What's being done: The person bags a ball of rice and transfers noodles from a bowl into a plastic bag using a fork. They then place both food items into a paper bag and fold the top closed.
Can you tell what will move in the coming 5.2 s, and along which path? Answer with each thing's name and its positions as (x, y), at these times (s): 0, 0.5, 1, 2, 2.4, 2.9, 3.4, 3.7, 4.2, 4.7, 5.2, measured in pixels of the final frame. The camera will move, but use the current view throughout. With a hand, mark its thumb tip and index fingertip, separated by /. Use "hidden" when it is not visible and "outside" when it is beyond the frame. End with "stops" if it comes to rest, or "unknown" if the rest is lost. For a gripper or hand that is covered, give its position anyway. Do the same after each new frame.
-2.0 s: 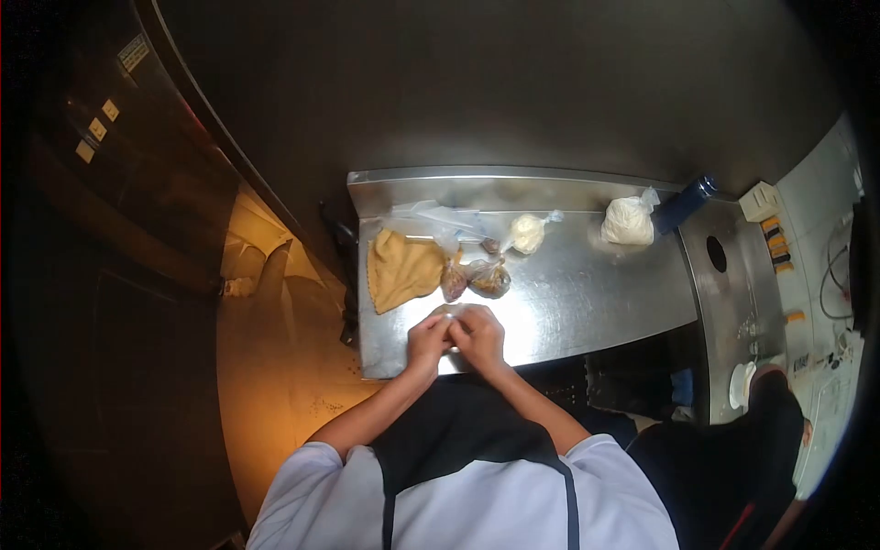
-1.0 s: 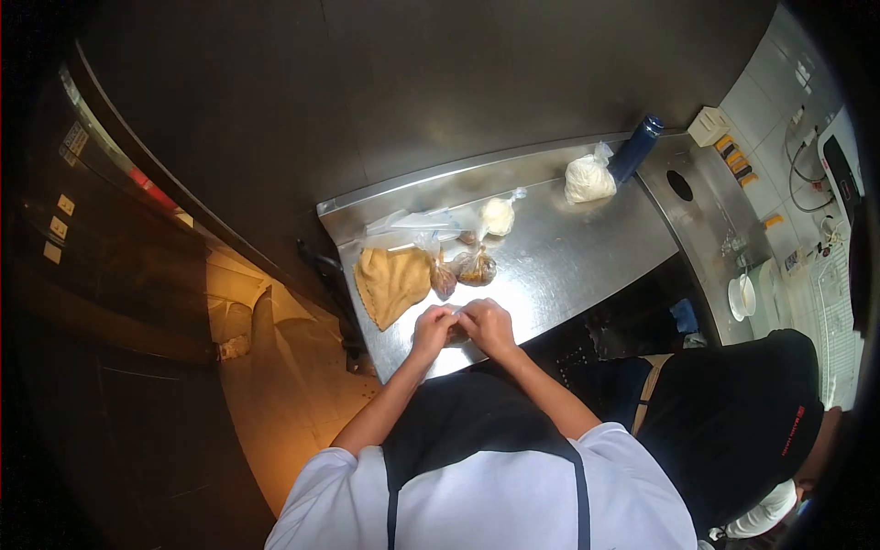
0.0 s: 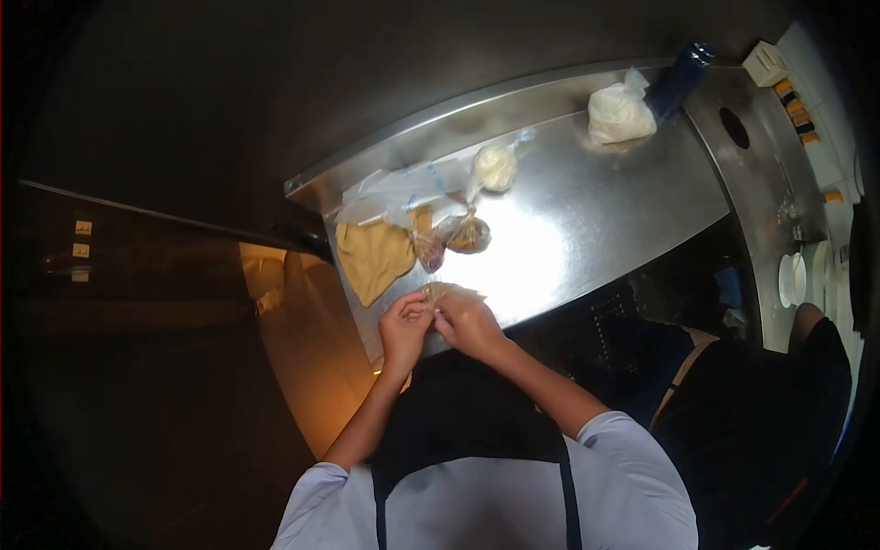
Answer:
clear plastic bag of noodles: (448, 300) (456, 306) (458, 316) (530, 172) stops
left hand: (430, 309)/(426, 297) (434, 315)/(437, 310) (443, 313)/(447, 308) (406, 326)/(411, 317) (404, 322)/(410, 314) stops
right hand: (441, 316)/(442, 309) (443, 322)/(453, 323) (451, 323)/(451, 319) (524, 337)/(522, 333) (499, 288)/(498, 289) (504, 304)/(510, 307) (488, 277)/(504, 270) (492, 279)/(503, 269) (521, 276)/(526, 270) (521, 274)/(523, 270) (548, 304)/(547, 300)

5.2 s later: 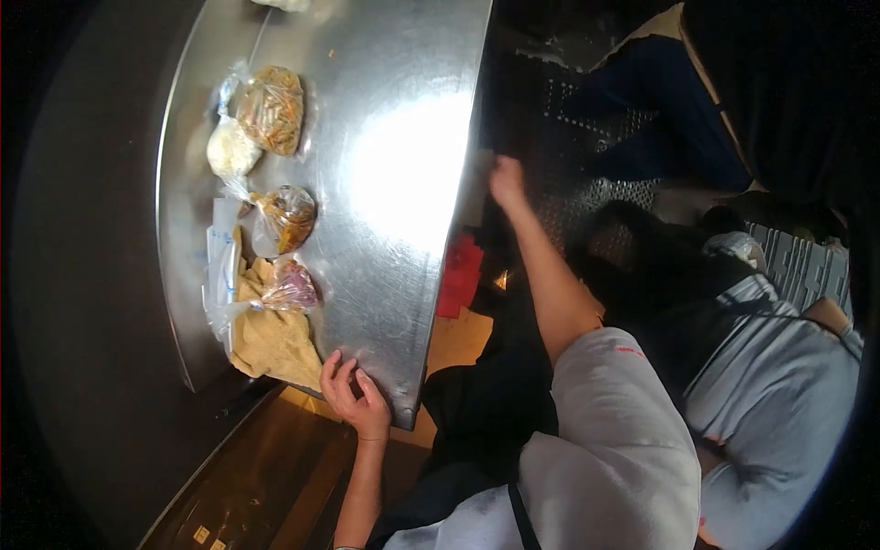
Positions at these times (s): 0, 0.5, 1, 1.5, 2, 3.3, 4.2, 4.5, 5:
clear plastic bag of noodles: (272, 109) (272, 109) (272, 109) (272, 109) (272, 109) (272, 109) (253, 116) (68, 181) (241, 373)
brown paper bag: (477, 187) (400, 507) (244, 470) (216, 431) (193, 425) (238, 417) (204, 453) (186, 514) (187, 491)
left hand: (357, 373)/(351, 362) (423, 506)/(340, 434) (225, 465)/(231, 443) (206, 464)/(200, 418) (193, 457)/(186, 421) (235, 457)/(217, 452) (208, 470)/(215, 472) (187, 518)/(193, 520) (186, 491)/(162, 474)
right hand: (485, 165)/(481, 162) (319, 455)/(322, 420) (237, 478)/(205, 435) (226, 422)/(190, 376) (203, 422)/(169, 377) (242, 379)/(240, 357) (226, 94)/(249, 82) unknown

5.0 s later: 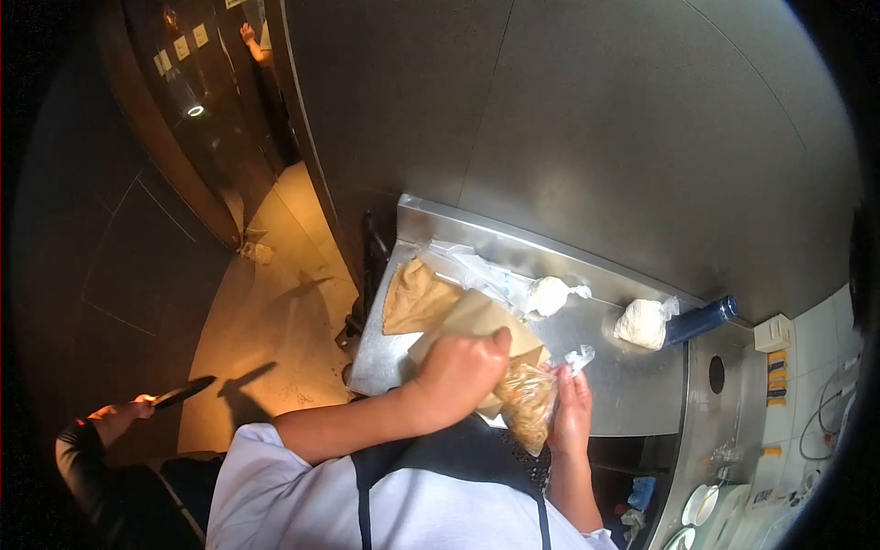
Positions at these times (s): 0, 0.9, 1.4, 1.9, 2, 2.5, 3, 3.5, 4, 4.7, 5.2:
clear plastic bag of noodles: (528, 400) hidden hidden hidden hidden hidden hidden hidden hidden (410, 361) (410, 361)
small plastic bag with rice ball: (547, 296) (547, 296) (547, 296) (547, 296) (547, 296) (547, 296) (547, 296) (547, 296) (547, 296) (569, 291) (392, 330)
brown paper bag: (474, 337) (496, 364) (479, 361) (465, 373) (467, 376) (478, 379) (446, 348) (439, 320) (444, 325) (446, 331) (407, 339)
left hand: (490, 355)/(496, 336) (543, 443)/(560, 426) (469, 354)/(467, 322) (408, 302)/(434, 301) (409, 304)/(437, 302) (417, 311)/(434, 303) (398, 320)/(417, 313) (378, 306)/(404, 311) (430, 366)/(420, 293) (404, 341)/(409, 317) (362, 346)/(366, 310)
right hand: (562, 369)/(549, 370) (520, 377)/(506, 366) (487, 354)/(476, 344) (476, 360)/(467, 350) (474, 361)/(465, 351) (459, 358)/(450, 348) (476, 378)/(473, 364) (472, 368)/(465, 355) (519, 327)/(515, 318) (557, 317)/(572, 256) (527, 261)/(520, 250)

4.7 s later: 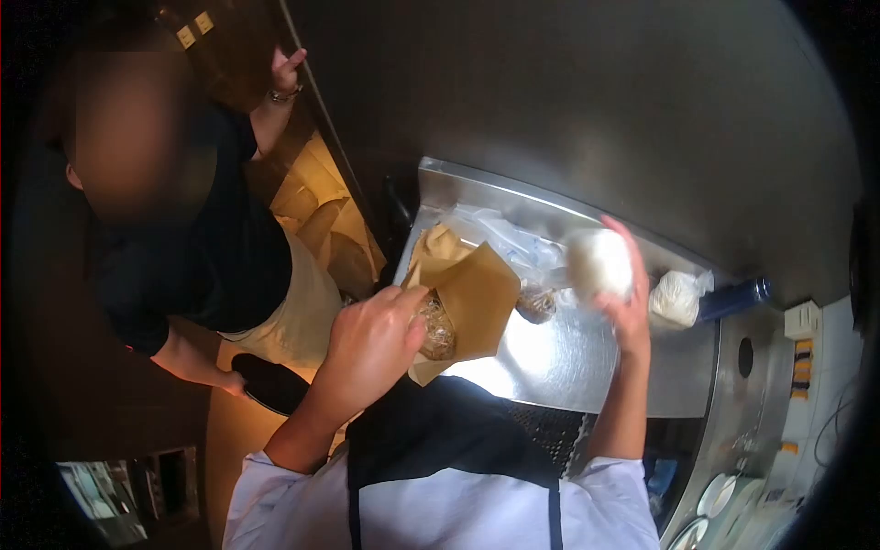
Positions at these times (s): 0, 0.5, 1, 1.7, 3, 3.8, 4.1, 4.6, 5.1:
small plastic bag with rice ball: (600, 265) (410, 305) (410, 305) (410, 305) hidden hidden hidden hidden hidden
clear bag of reddish food: (498, 301) (498, 301) (518, 277) hidden hidden hidden hidden hidden hidden
brown paper bag: (462, 311) (421, 318) (427, 316) (426, 320) (417, 312) (423, 310) (428, 313) (409, 321) (420, 323)
left hand: (415, 321)/(421, 296) (373, 326)/(377, 287) (374, 330)/(379, 293) (373, 335)/(379, 292) (376, 318)/(377, 269) (377, 304)/(385, 264) (394, 304)/(410, 274) (382, 296)/(397, 282) (401, 292)/(410, 287)
right hand: (584, 297)/(602, 228) (550, 235)/(543, 222) (535, 280)/(537, 276) (541, 299)/(552, 303) (556, 267)/(556, 254) (441, 390)/(453, 371) (444, 386)/(454, 370) (430, 267)/(437, 254) (457, 376)/(483, 372)

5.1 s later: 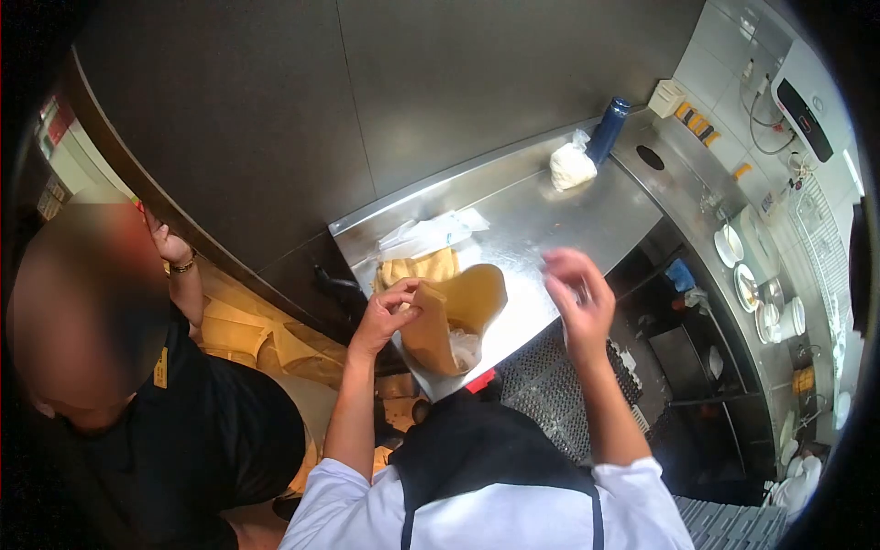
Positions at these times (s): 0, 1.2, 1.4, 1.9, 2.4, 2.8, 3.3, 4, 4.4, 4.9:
brown paper bag: (454, 320) (468, 314) (481, 322) (481, 314) (485, 321) (488, 325) (483, 324) (486, 323) (479, 317) (475, 328)
left hand: (420, 315)/(422, 306) (440, 320)/(430, 318) (456, 328)/(440, 323) (438, 309)/(431, 320) (436, 315)/(446, 309) (453, 321)/(457, 312) (462, 336)/(459, 325) (467, 348)/(469, 332) (463, 337)/(461, 332) (449, 332)/(442, 331)
right hand: (533, 294)/(541, 276) (521, 297)/(521, 293) (524, 306)/(524, 300) (519, 296)/(526, 294) (531, 298)/(514, 281) (532, 306)/(515, 298) (525, 321)/(521, 311) (513, 315)/(507, 314) (517, 335)/(509, 321) (508, 321)/(504, 319)

